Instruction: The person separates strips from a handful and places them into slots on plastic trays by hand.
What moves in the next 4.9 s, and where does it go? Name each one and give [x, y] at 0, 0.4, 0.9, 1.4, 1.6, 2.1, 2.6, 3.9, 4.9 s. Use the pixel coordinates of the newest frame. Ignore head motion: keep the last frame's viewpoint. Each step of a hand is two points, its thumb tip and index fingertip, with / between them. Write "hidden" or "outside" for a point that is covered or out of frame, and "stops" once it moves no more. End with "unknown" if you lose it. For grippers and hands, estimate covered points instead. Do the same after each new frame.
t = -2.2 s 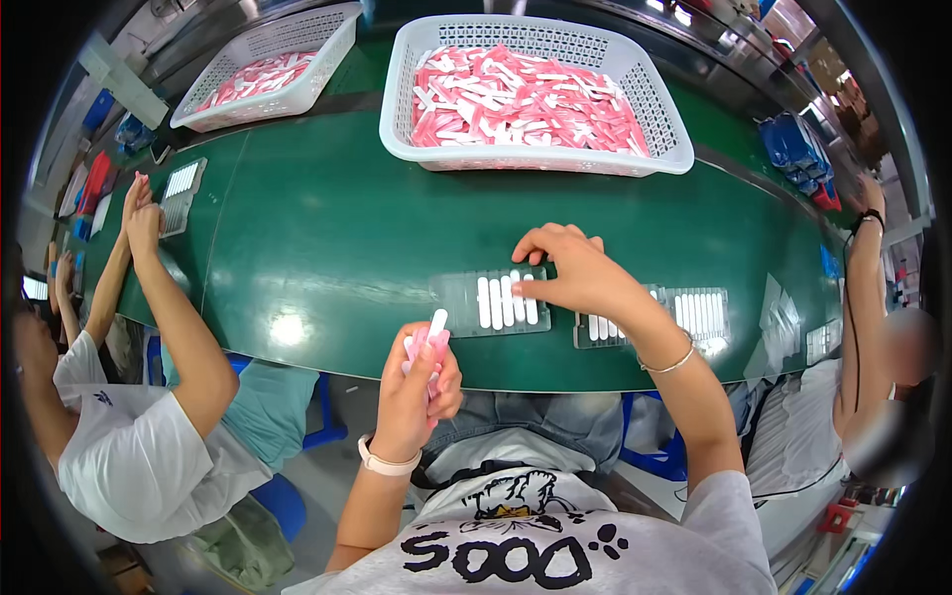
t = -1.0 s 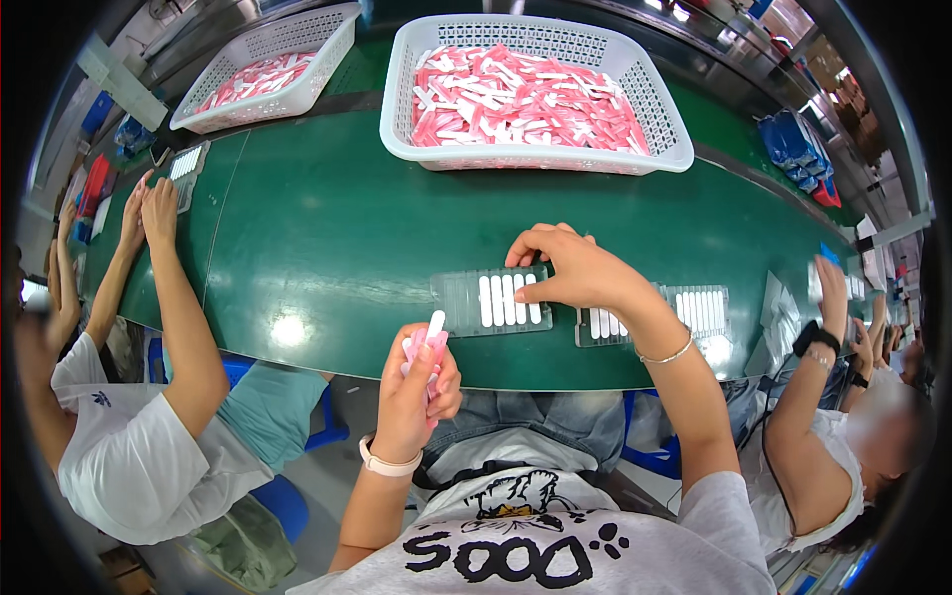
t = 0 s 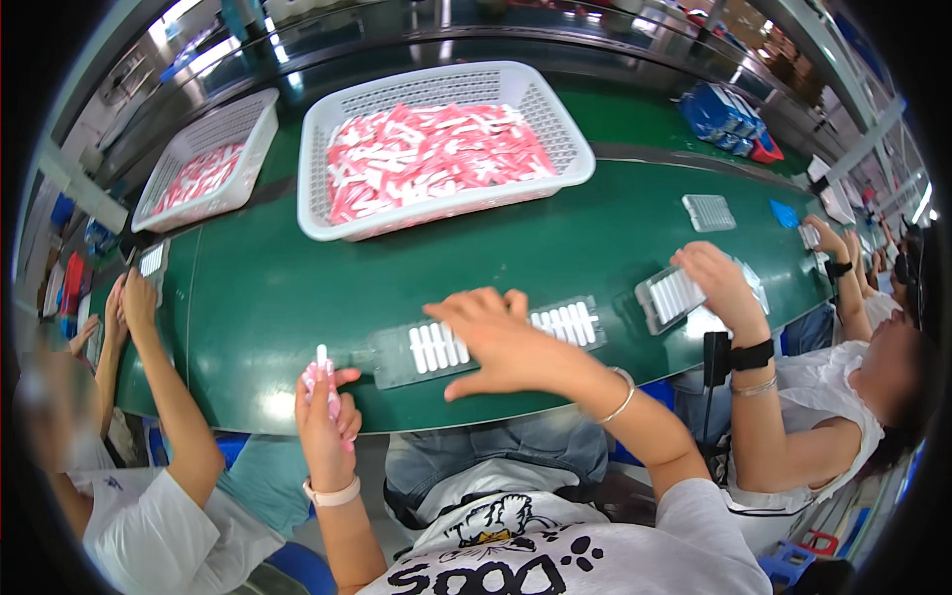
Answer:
handful of pink and white strips: [323, 387] [376, 390] [476, 397] [471, 387] [465, 381] [470, 390] [478, 377] [458, 367] [448, 359]
clear slotted plastic tray: [428, 351] [501, 357] [543, 327] stops
clear tray filled with white strips: [556, 329] [602, 323] [635, 313] stops
pink and white strip: hidden hidden [497, 386] [532, 334] stops
pink and white strip: hidden hidden hidden hidden hidden hidden [520, 376] [499, 342] [516, 344]
left hand: [317, 371]/[328, 369] [369, 375]/[384, 376] [479, 385]/[492, 383] [471, 367]/[484, 370] [464, 364]/[477, 369] [467, 373]/[484, 374] [484, 367]/[496, 372] [463, 367]/[470, 358] [456, 363]/[450, 350]
right hand: [457, 385]/[436, 314] [536, 381]/[514, 313] [508, 398]/[506, 379] [551, 367]/[547, 353] [545, 381]/[540, 357] [510, 383]/[517, 362] [531, 369]/[540, 372] [518, 333]/[514, 328] [516, 382]/[523, 355]

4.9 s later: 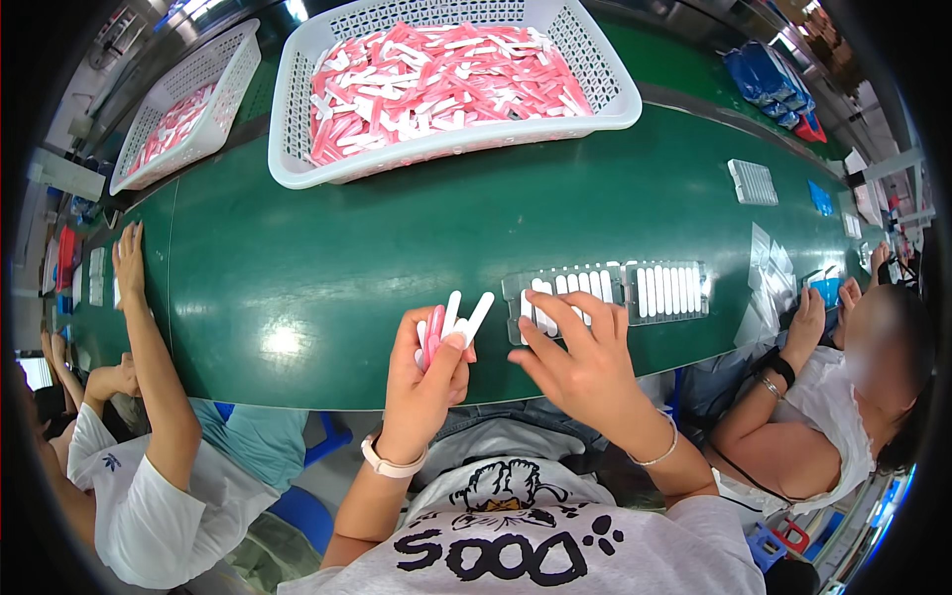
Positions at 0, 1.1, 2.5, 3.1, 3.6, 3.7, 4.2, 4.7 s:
handful of pink and white strips: [446, 330] [437, 331] [384, 355] [425, 364] [409, 367] [408, 367] [406, 367] [423, 381]
clear slotted plastic tray: [561, 299] [562, 300] [617, 281] stops
clear tray filled with white strips: [665, 292] [670, 291] [701, 280] stops
clear slotted plastic tray: [753, 183] [753, 183] [456, 330] [467, 323] stops
pink and white strip: hidden hidden hidden [494, 319] [515, 322] [510, 313] [517, 311] hidden
left hand: [456, 337]/[449, 319] [445, 341]/[440, 319] [379, 372]/[384, 348] [431, 364]/[437, 346] [397, 341]/[417, 334] [403, 342]/[416, 335] [422, 347]/[421, 332] [429, 345]/[442, 343]
right hand: [524, 358]/[534, 329] [542, 353]/[552, 299] [503, 351]/[472, 289] [495, 301]/[486, 300] [518, 315]/[521, 302] [516, 312]/[519, 291] [515, 307]/[513, 274] [477, 371]/[461, 362]

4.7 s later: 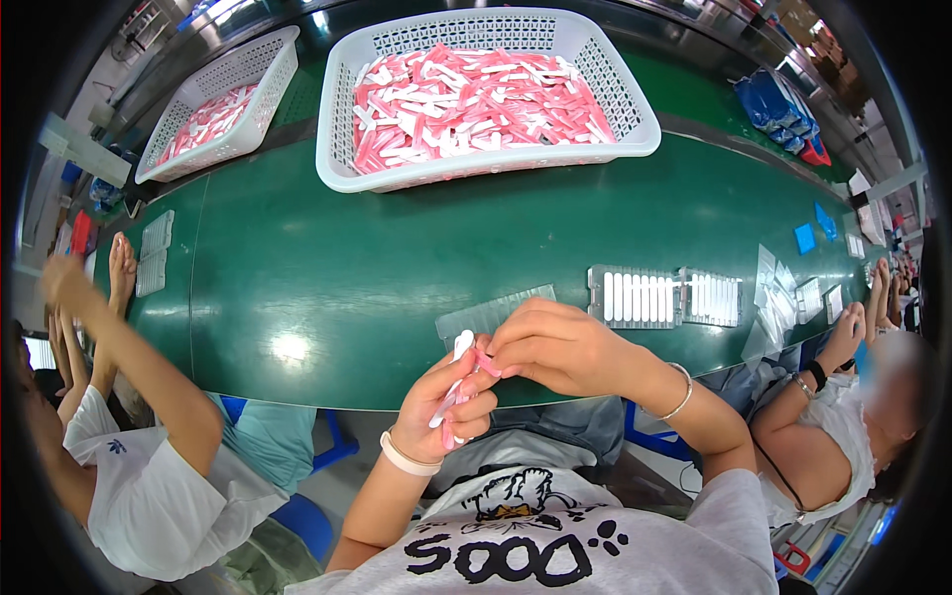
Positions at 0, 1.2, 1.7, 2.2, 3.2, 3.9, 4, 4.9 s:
handful of pink and white strips: [455, 382] [463, 363] [468, 373] [442, 364] [457, 384] stops
pink and white strip: [488, 363] [526, 324] stops
pink and white strip: hidden hidden [496, 371] [521, 334] [513, 328] stops
left hand: [462, 349]/[475, 347] [480, 343]/[489, 358] [488, 361]/[498, 384] [447, 349]/[463, 382] [462, 366]/[467, 385] [483, 372]/[504, 377] [484, 375]/[501, 374] [489, 375]/[498, 368]
right hand: [509, 373]/[496, 363] [491, 398]/[487, 383] [516, 356]/[502, 346] [528, 305]/[533, 301] [535, 314]/[526, 285] [508, 361]/[502, 362] [512, 361]/[497, 358] [507, 363]/[509, 347]

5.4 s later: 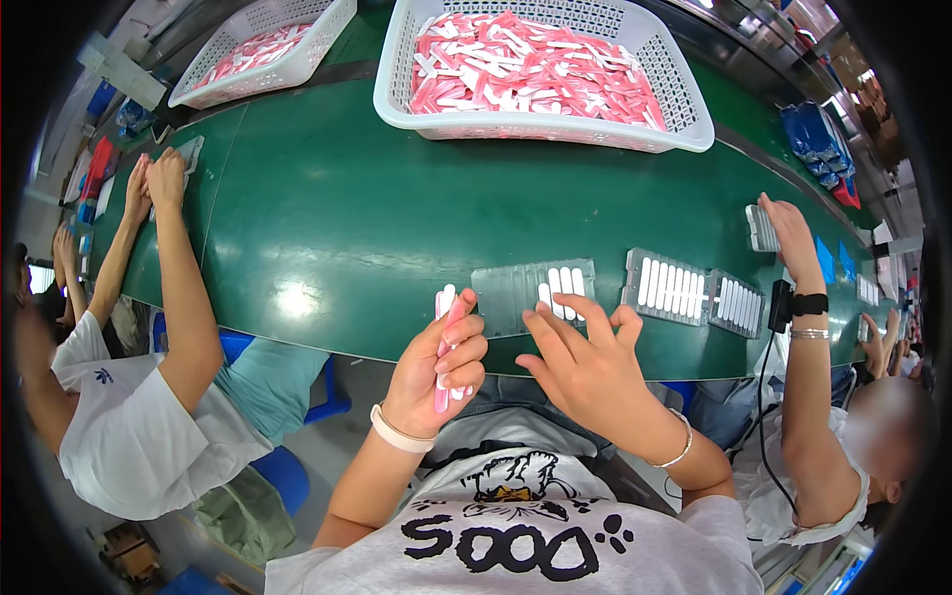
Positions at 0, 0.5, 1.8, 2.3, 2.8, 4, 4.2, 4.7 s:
handful of pink and white strips: [448, 342] [484, 352] [461, 336] [458, 339] [445, 335] [429, 350] [424, 357] [419, 362]
pink and white strip: hidden hidden [487, 323] [520, 296] [540, 280] [521, 296] stops
left hand: [449, 306]/[467, 293] [505, 332]/[518, 331] [487, 326]/[493, 337] [489, 326]/[502, 327] [480, 325]/[485, 333] [409, 288]/[436, 325] [400, 283]/[425, 326] [402, 280]/[405, 316]
right hand: [538, 354]/[546, 328] [526, 364]/[518, 327] [511, 310]/[508, 302] [536, 287]/[532, 289] [553, 286]/[551, 276] [510, 351]/[505, 338] [515, 346]/[515, 323] [518, 356]/[510, 317]

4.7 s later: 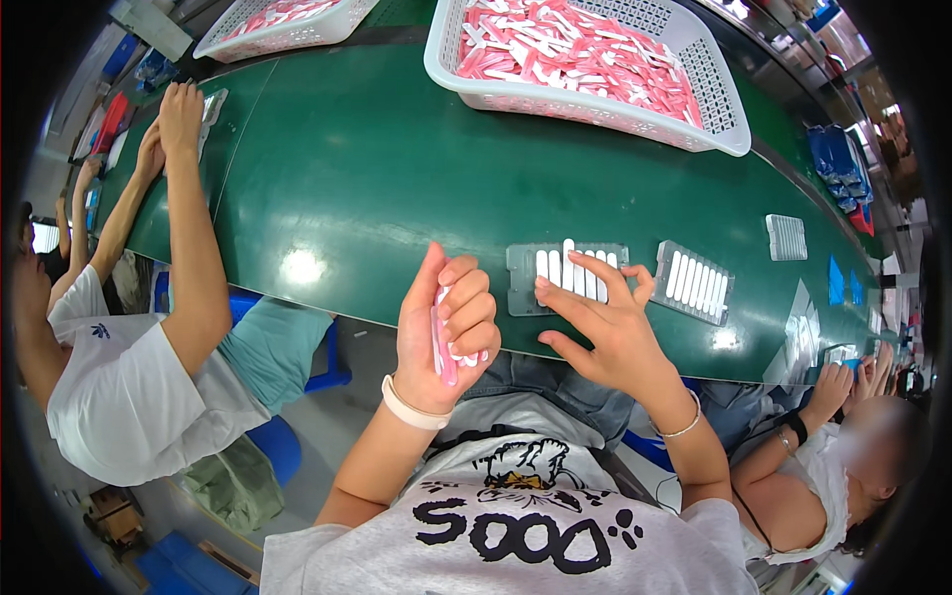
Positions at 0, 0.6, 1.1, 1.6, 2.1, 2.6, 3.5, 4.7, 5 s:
handful of pink and white strips: [446, 335] [452, 327] [491, 329] [518, 336] [486, 332] [525, 305] [554, 296] [593, 242] [575, 276]
clear slotted plastic tray: [693, 283] [693, 283] [693, 283] [693, 283] [693, 283] [713, 286] [769, 310] stops
clear slotted plastic tray: [568, 280] [568, 280] [568, 280] [568, 277] [569, 277] [626, 267] [720, 269] stops
clear slotted plastic tray: [785, 238] [785, 238] [785, 238] [785, 238] [785, 238] [785, 238] [777, 211] [600, 276] [600, 276]
pink and white strip: hidden [464, 372] [525, 288] [525, 281] hidden hidden hidden hidden hidden
left hand: [435, 248]/[438, 284] [420, 248]/[429, 274] [513, 313]/[518, 305] [515, 340]/[529, 294] [496, 331]/[492, 289] [550, 311]/[546, 270] [584, 199]/[582, 250] [581, 210]/[613, 230] [559, 211]/[584, 238]
right hand: [544, 337]/[542, 296] [485, 408]/[483, 390] [529, 278]/[527, 262] [568, 302]/[574, 270] [555, 333]/[575, 279] [654, 305]/[674, 239] [763, 248]/[780, 194] [582, 250]/[601, 203] [599, 294]/[605, 260]

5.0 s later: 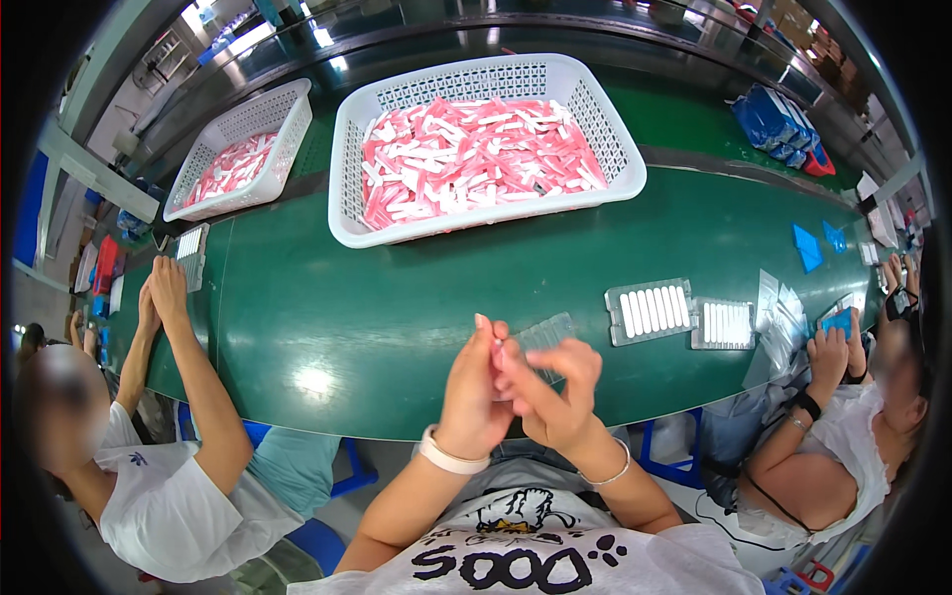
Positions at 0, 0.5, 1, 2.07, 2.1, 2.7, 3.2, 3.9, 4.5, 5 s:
handful of pink and white strips: [500, 367] [433, 384] [444, 389] [440, 391] [440, 392] [444, 403] [471, 404] [478, 401] [485, 426] [494, 415]
pink and white strip: hidden [539, 361] hidden [566, 347] stops
pink and white strip: hidden hidden hidden hidden hidden hidden [494, 396] [560, 350] stops
pink and white strip: hidden hidden hidden hidden hidden hidden hidden [505, 383] [552, 346] [547, 350]
left hand: [473, 316]/[501, 333] [403, 347]/[439, 366] [450, 369]/[466, 359] [452, 383]/[472, 374] [451, 383]/[472, 374] [458, 394]/[480, 384] [497, 405]/[501, 400] [500, 389]/[495, 402] [490, 392]/[525, 391] [511, 411]/[518, 394]
right hand: [513, 383]/[508, 354] [554, 373]/[552, 363] [605, 291]/[582, 280] [578, 331]/[573, 330] [580, 335]/[576, 334] [577, 342]/[558, 304] [501, 402]/[504, 386] [582, 378]/[570, 365] [554, 330]/[551, 325] [540, 341]/[542, 326]

